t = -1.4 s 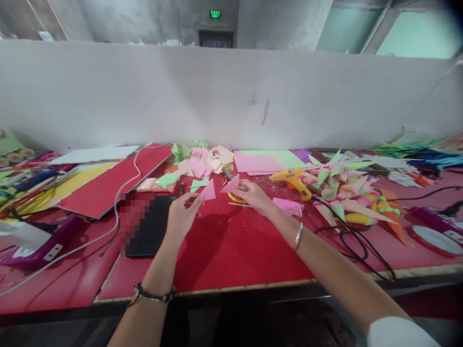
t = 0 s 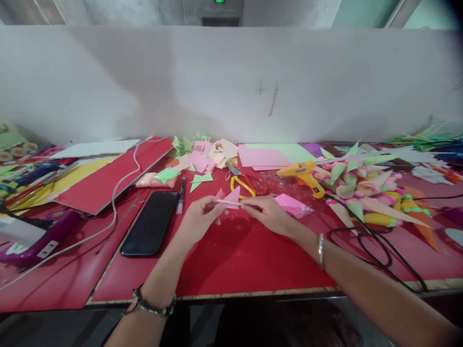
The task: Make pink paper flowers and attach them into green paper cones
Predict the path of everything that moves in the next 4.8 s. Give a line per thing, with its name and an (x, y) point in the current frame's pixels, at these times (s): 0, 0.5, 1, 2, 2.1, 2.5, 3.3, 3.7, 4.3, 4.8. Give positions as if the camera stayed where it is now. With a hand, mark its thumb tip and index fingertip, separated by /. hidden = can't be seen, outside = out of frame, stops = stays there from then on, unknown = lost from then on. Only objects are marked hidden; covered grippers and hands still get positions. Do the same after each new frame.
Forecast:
pink paper triangle stack: (232, 198) (237, 200) (243, 200) (245, 206) (247, 210) (246, 212) (248, 215) (249, 214) (248, 215) (240, 222)
thin wooden stick: (240, 204) (241, 208) (241, 209) (240, 212) (241, 213) (241, 215) (241, 221) (250, 221) (261, 221) (271, 222)
left hand: (227, 206)/(225, 211) (229, 206)/(229, 211) (236, 210)/(237, 217) (233, 206)/(237, 232) (235, 206)/(236, 234) (232, 205)/(233, 230) (237, 213)/(233, 234) (238, 212)/(234, 234) (238, 211)/(234, 237) (233, 205)/(231, 235)
right hand: (243, 207)/(239, 212) (242, 208)/(247, 221) (245, 207)/(248, 220) (242, 213)/(230, 209) (240, 216)/(230, 212) (239, 216)/(230, 210) (242, 222)/(235, 231) (239, 221)/(235, 229) (241, 224)/(239, 237) (242, 223)/(231, 215)

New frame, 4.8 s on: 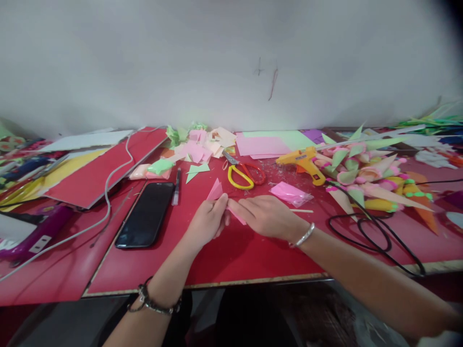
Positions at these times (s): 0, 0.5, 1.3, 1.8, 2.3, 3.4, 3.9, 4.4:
left hand: (228, 194)/(227, 225) (227, 194)/(227, 225) (232, 200)/(225, 226) (234, 208)/(225, 224) (232, 201)/(228, 224) stops
right hand: (238, 212)/(227, 204) (237, 208)/(227, 206) (240, 210)/(232, 206) (236, 211)/(233, 217) (239, 207)/(240, 208) (238, 207)/(245, 209) (238, 207)/(246, 209) (236, 209)/(242, 208)

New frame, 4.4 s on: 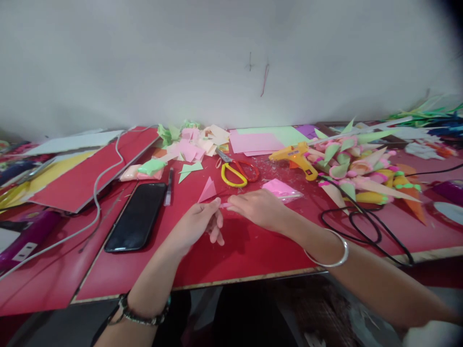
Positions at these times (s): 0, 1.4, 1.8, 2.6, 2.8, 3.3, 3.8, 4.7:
pink paper triangle stack: (224, 205) (220, 196) (223, 204) stops
pink paper triangle stack: (208, 190) (208, 190) (208, 190) (210, 181) (217, 182) (229, 189) (237, 192) (239, 194)
thin wooden stick: (262, 200) (270, 191) (270, 191) (261, 187) (240, 188) (236, 198) stops
left hand: (221, 198)/(222, 227) (212, 203)/(212, 213) (186, 197)/(205, 193) (207, 191)/(204, 196) (213, 193)/(212, 197) (224, 203)/(220, 205) (227, 204)/(229, 207) (225, 198)/(229, 199)
right hand: (228, 208)/(236, 206) (243, 194)/(242, 191) (243, 192)/(245, 194) (239, 187)/(235, 184) (237, 190)/(228, 187) (231, 198)/(238, 200) (234, 203)/(230, 204) (233, 201)/(225, 207)

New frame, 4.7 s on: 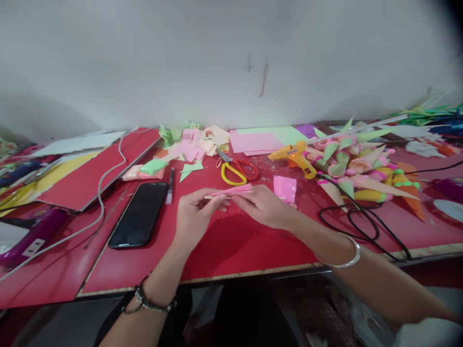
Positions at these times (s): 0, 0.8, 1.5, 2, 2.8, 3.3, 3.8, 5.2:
pink paper triangle stack: (237, 191) (231, 188) (230, 191) (231, 193) (233, 195) (233, 194) (235, 198) (227, 203)
thin wooden stick: (231, 195) (248, 213) (249, 215) (250, 215) (230, 201) (227, 199) (228, 208) hidden
left hand: (224, 195)/(228, 197) (216, 186)/(221, 208) (219, 191)/(221, 213) (220, 192)/(225, 217) (224, 193)/(221, 222) (223, 192)/(223, 218) (226, 197)/(226, 223) (219, 189)/(220, 217)
right hand: (232, 199)/(224, 205) (228, 199)/(235, 224) (225, 205)/(225, 216) (228, 204)/(239, 225) (229, 206)/(229, 212) (230, 201)/(237, 216) (230, 208)/(243, 229) (234, 203)/(221, 195)

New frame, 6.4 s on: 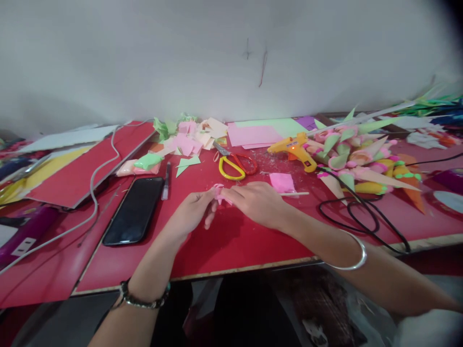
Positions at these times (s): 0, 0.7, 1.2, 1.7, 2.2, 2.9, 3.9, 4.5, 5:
pink paper triangle stack: (221, 194) (221, 194) (224, 196) (225, 196) (223, 194) (222, 189) (208, 182) (217, 190) (218, 193)
thin wooden stick: (265, 195) (261, 197) (234, 198) (232, 196) (263, 193) (259, 193) (240, 185) hidden hidden
left hand: (218, 188)/(215, 212) (218, 187)/(218, 211) (222, 193)/(225, 205) (221, 191)/(214, 215) (218, 188)/(214, 212) (216, 187)/(217, 198) (202, 182)/(200, 182) (219, 195)/(218, 194) (217, 200)/(215, 199)
right hand: (232, 197)/(223, 195) (230, 200)/(225, 198) (229, 198)/(230, 212) (229, 200)/(228, 208) (232, 198)/(230, 198) (228, 194)/(228, 197) (232, 192)/(226, 178) (225, 213)/(217, 193) (232, 200)/(225, 198)

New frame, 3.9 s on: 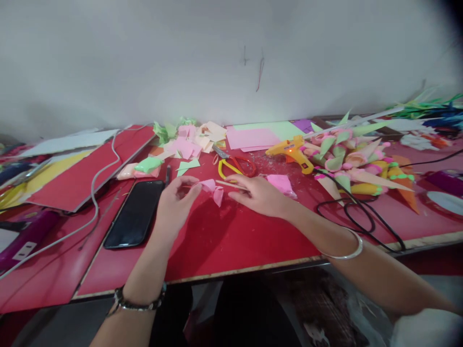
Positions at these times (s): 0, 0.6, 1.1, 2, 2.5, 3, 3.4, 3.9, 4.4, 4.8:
pink paper triangle stack: (218, 197) (223, 205) (221, 207) (224, 207) stops
pink paper triangle stack: (208, 185) (217, 193) stops
left hand: (202, 185)/(199, 185) (218, 198)/(217, 196) (216, 203)/(215, 201) (221, 217)/(220, 210) (221, 213)/(223, 210) (215, 208)/(219, 210) (213, 210)/(218, 212) (215, 211)/(221, 214) (209, 209)/(215, 210) (199, 201)/(216, 197)
right hand: (231, 195)/(225, 181) (225, 215)/(216, 196) (231, 202)/(225, 201) (232, 214)/(221, 205) (230, 212)/(228, 208) (236, 207)/(224, 202) (229, 215)/(224, 202) (233, 208)/(227, 206) (231, 212)/(229, 206) (232, 195)/(228, 194)

